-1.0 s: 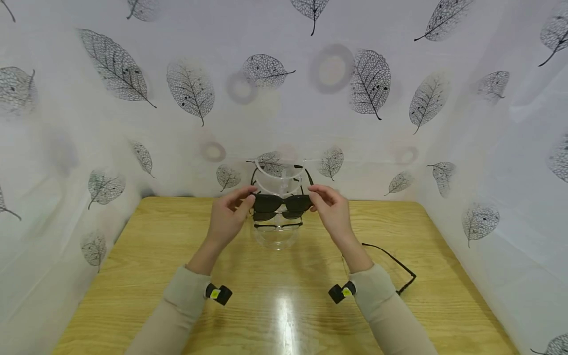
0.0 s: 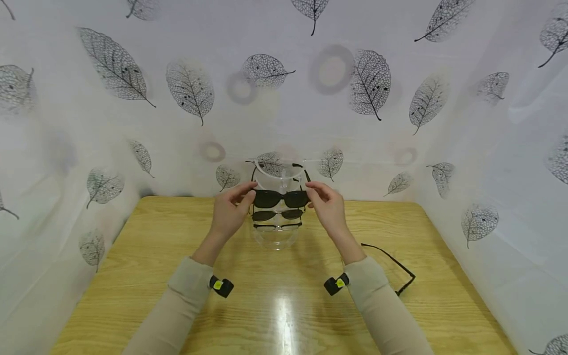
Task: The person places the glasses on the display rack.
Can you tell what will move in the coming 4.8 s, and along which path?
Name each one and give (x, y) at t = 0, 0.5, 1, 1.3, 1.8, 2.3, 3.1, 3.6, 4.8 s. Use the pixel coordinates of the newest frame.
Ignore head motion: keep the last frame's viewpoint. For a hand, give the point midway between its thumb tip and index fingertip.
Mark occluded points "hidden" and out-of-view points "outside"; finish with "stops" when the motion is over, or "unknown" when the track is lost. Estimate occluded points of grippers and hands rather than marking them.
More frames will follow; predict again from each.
left hand: (256, 189) (255, 189) (255, 189) (255, 189) (256, 190) (257, 191) (256, 190) (255, 191) (285, 234)
right hand: (307, 187) (306, 187) (305, 189) (305, 189) (305, 189) (306, 190) (306, 191) (308, 189) (354, 206)

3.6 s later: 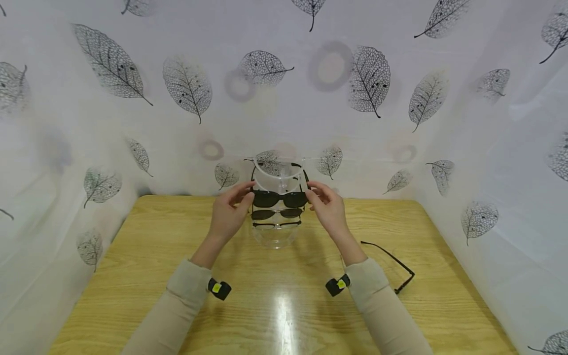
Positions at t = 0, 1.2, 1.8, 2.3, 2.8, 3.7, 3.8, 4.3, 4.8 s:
thin-framed dark sunglasses: (399, 287) (399, 287) (399, 287) (399, 287) (399, 287) (393, 293) (393, 293) (386, 291) (378, 285)
left hand: (253, 189) (283, 232) (326, 264) (351, 283) (361, 293) (369, 296) (369, 296) (364, 290) (356, 276)
right hand: (307, 187) (353, 204) (383, 226) (397, 238) (408, 254) (404, 263) (403, 263) (400, 262) (396, 260)

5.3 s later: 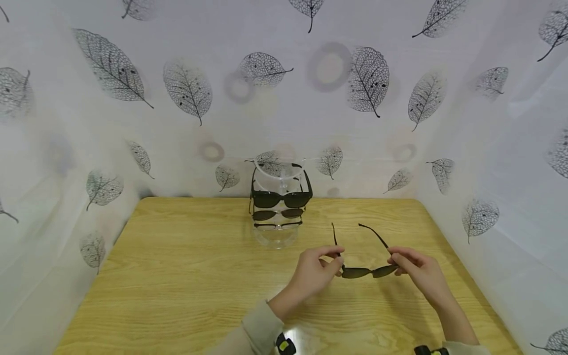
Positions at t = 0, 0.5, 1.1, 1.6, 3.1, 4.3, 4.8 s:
thin-framed dark sunglasses: (369, 271) (365, 258) (351, 237) (338, 225) (303, 205) (288, 190) (285, 184)
left hand: (345, 255) (338, 239) (323, 219) (309, 207) (272, 185) (258, 174) (257, 170)
right hand: (391, 252) (387, 241) (377, 220) (365, 207) (330, 185) (314, 173) (311, 169)

